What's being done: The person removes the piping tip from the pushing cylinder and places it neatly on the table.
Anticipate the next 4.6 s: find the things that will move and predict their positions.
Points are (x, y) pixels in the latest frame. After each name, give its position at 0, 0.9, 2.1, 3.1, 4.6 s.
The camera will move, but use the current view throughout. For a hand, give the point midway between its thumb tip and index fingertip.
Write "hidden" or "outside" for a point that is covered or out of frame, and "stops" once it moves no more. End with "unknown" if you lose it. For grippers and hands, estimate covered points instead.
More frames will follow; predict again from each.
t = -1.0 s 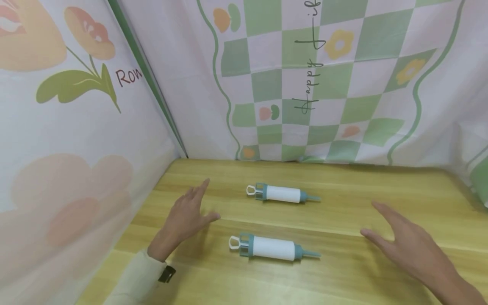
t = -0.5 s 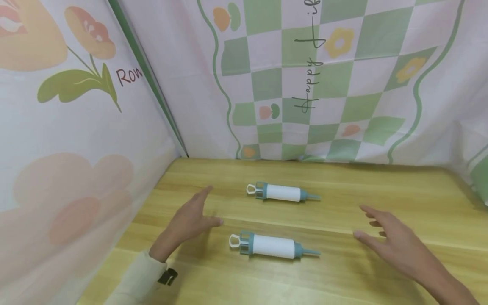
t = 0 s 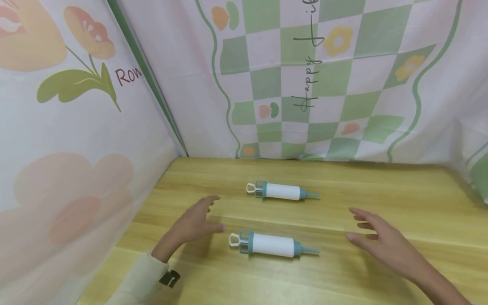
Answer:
left hand: (233, 212) (241, 226) (252, 233) (259, 236) (262, 236)
right hand: (359, 220) (358, 226) (332, 238) (315, 239) (305, 242)

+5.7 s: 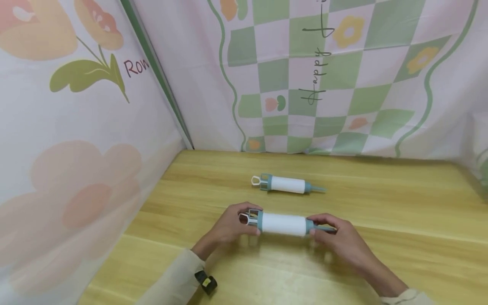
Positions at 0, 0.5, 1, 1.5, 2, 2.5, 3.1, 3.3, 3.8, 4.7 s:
teal screw collar ring: (310, 226) (315, 222) (318, 220) (319, 220) (318, 222) stops
long teal piping tip: (324, 228) (330, 224) (334, 223) (336, 222) (335, 223) (331, 223) (330, 224) (330, 224) (338, 226) (330, 225)
right hand: (318, 224) (325, 219) (328, 217) (328, 213) (327, 217) (325, 219) (323, 220) (325, 219) (329, 215) (326, 220)

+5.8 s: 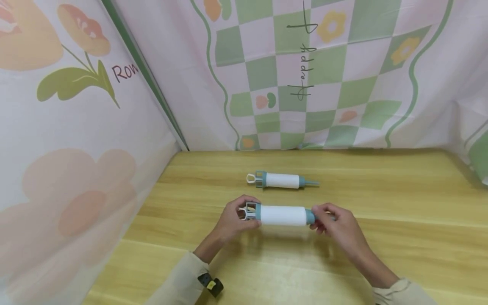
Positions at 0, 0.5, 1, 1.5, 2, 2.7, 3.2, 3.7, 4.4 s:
long teal piping tip: (332, 218) (326, 219) (325, 217) (326, 217) (328, 217) (326, 217) (325, 217) (320, 219) (319, 218)

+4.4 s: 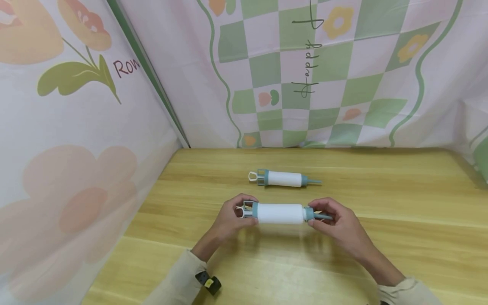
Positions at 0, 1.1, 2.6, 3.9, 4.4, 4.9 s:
white icing syringe cylinder with teal handle: (275, 213) (277, 216) (284, 217) (284, 221) stops
teal screw collar ring: (309, 214) (323, 214) (330, 214) (327, 215) (325, 216) (323, 216)
long teal piping tip: (323, 217) (336, 217) (341, 216) (337, 218) (335, 217) (333, 216)
left hand: (267, 211) (269, 214) (276, 217) (277, 218) (275, 212) (280, 208)
right hand: (318, 213) (334, 214) (342, 214) (339, 215) stops

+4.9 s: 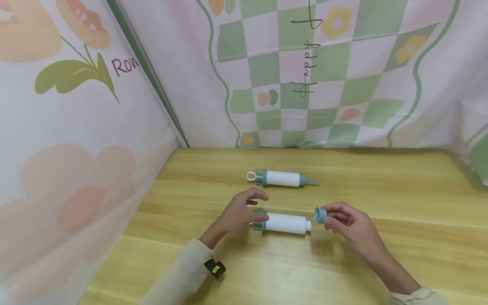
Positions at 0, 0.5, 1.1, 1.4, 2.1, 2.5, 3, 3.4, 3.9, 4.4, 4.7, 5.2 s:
teal screw collar ring: (320, 215) (318, 215) (312, 218) (308, 219) (303, 220) (300, 219) (299, 220) (296, 217) (289, 213) (288, 214) stops
long teal piping tip: (330, 216) (328, 215) (324, 216) (319, 215) (315, 216) (311, 216) (309, 217) (305, 221) (301, 216) (298, 217) stops
left hand: (278, 208) (287, 210) (296, 216) (304, 216) (309, 220) (307, 221) (307, 221) (302, 218) (296, 214) stops
right hand: (334, 215) (331, 214) (326, 215) (322, 216) (317, 216) (314, 216) (312, 216) (316, 214) (315, 218) (312, 219) stops

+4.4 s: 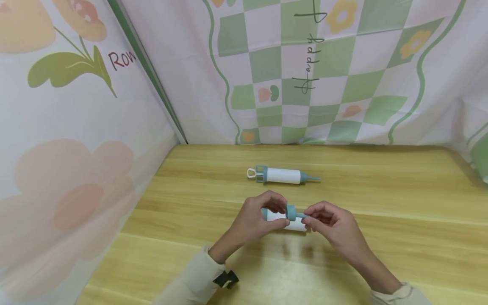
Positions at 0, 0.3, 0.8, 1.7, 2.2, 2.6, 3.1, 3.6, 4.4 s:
teal screw collar ring: (291, 213) (292, 214) (291, 215) (291, 213) (291, 214) (293, 215) (296, 214) (307, 213) (333, 214)
long teal piping tip: (300, 215) (299, 216) (298, 216) (298, 214) (297, 215) (299, 215) (287, 213) (292, 211) (301, 211)
right hand: (315, 217) (314, 217) (312, 218) (307, 213) (304, 212) (306, 213) (309, 213) (319, 213) (344, 213)

